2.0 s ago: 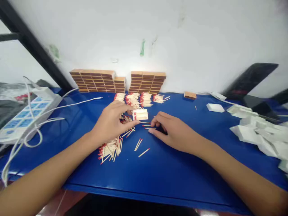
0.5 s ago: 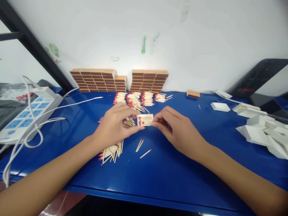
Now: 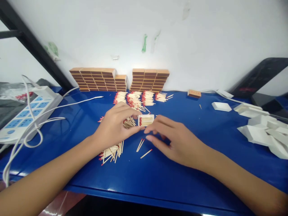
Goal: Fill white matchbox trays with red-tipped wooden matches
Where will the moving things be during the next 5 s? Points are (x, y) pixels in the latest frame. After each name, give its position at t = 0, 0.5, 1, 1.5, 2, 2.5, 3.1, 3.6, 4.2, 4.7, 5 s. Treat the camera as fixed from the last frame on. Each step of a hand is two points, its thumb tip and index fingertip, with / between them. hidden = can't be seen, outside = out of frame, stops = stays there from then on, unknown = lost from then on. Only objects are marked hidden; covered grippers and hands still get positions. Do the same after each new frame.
white matchbox tray: (146, 120) (144, 118) (143, 116) (143, 117) (145, 119) (145, 121) (148, 124) (149, 125) (148, 127) stops
pair of red-tipped matches: (140, 145) (146, 143) (151, 132) (153, 120) (150, 119) hidden hidden hidden hidden hidden hidden
left hand: (144, 126)/(143, 116) (144, 126)/(141, 114) (142, 123)/(138, 114) (143, 125)/(137, 116) (144, 128)/(139, 116) (145, 128)/(141, 118) (148, 132)/(144, 122) (150, 134)/(144, 125) (147, 135)/(146, 124) stops
right hand: (151, 136)/(146, 134) (148, 142)/(151, 142) (154, 131)/(156, 134) (157, 123)/(154, 124) (157, 123)/(152, 120) (153, 132)/(148, 130) (161, 125)/(152, 126) (155, 132)/(149, 132) (151, 136)/(147, 133) (150, 139)/(147, 137) (151, 139)/(148, 137)

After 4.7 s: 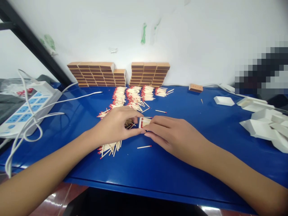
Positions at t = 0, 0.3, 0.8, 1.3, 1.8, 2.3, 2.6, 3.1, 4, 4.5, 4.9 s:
white matchbox tray: (146, 123) (147, 123) (146, 123) (146, 123) (146, 124) (146, 123) (146, 123) (146, 120) (145, 118) (145, 116) (144, 114)
left hand: (146, 130)/(145, 121) (146, 130)/(146, 119) (145, 131)/(145, 121) (144, 131)/(145, 120) (144, 131)/(145, 120) (144, 131)/(145, 119) (144, 131)/(145, 119) (143, 127)/(143, 117) (144, 127)/(141, 115) (144, 124)/(142, 112) (142, 121)/(141, 110)
right hand: (148, 133)/(145, 132) (149, 133)/(146, 132) (150, 132)/(148, 132) (151, 135)/(147, 131) (151, 133)/(147, 131) (150, 134)/(146, 130) (149, 133)/(147, 130) (148, 129)/(157, 125) (153, 124)/(159, 130) (155, 120)/(157, 123) (158, 117)/(164, 124)

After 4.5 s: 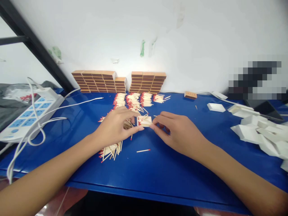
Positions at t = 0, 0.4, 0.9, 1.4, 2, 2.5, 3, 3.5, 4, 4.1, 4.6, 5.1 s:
left hand: (143, 129)/(142, 117) (142, 126)/(141, 116) (144, 127)/(142, 116) (144, 129)/(144, 118) (147, 133)/(145, 121) stops
right hand: (153, 125)/(155, 128) (157, 123)/(162, 129) (156, 121)/(157, 124) (155, 123)/(154, 123) (151, 128)/(153, 128) (154, 126)/(155, 127) (156, 123)/(149, 116) (151, 124)/(149, 126) (152, 130)/(148, 131) (151, 131)/(147, 132) stops

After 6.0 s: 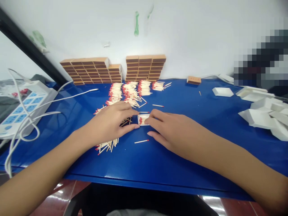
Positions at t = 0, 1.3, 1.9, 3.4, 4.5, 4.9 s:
right hand: (150, 132)/(146, 126) (149, 125)/(145, 126) (150, 124)/(145, 125) (149, 130)/(143, 128) (147, 127)/(144, 129) (148, 127)/(144, 128)

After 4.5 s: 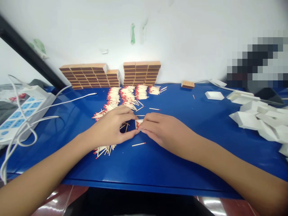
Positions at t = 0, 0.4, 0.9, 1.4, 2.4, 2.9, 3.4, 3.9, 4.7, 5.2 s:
left hand: (139, 131)/(139, 123) (138, 130)/(139, 122) (139, 130)/(139, 122) (137, 132)/(138, 123) (137, 134)/(137, 125) (137, 134)/(137, 125) (136, 134)/(137, 125) (136, 133)/(137, 125) (136, 133)/(137, 125) (134, 136)/(136, 124)
right hand: (144, 130)/(142, 132) (145, 130)/(141, 131) (144, 130)/(143, 132) (145, 133)/(142, 134) (144, 134)/(140, 133) (145, 136)/(139, 131) (145, 136)/(139, 131) (146, 135)/(139, 131) (146, 135)/(139, 131) (147, 143)/(142, 132)

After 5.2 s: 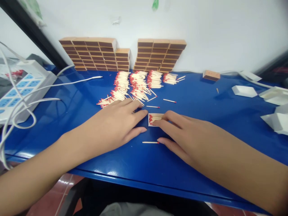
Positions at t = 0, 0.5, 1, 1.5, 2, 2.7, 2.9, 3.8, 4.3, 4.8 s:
white matchbox tray: (156, 120) (155, 119) (155, 115) (157, 123) (157, 120) (155, 114) (158, 118) (156, 115) stops
red-tipped wooden match: (151, 142) (151, 152) stops
red-tipped wooden match: (153, 107) (153, 107) (153, 107) (153, 107) (153, 107) hidden hidden (171, 108) (170, 104) (155, 114)
left hand: (146, 129)/(147, 115) (152, 125)/(152, 117) (151, 121)/(151, 111) (154, 131)/(153, 119) (153, 129)/(151, 119) (151, 121)/(151, 112) (153, 127)/(153, 116) (152, 123)/(152, 112) stops
right hand: (160, 138)/(154, 125) (159, 126)/(151, 123) (176, 95)/(174, 100) (167, 101)/(168, 104) (158, 107)/(161, 109) (159, 115)/(158, 117) (165, 101)/(162, 104) (171, 101)/(169, 103) (176, 102)/(178, 106) (162, 115)/(162, 117)

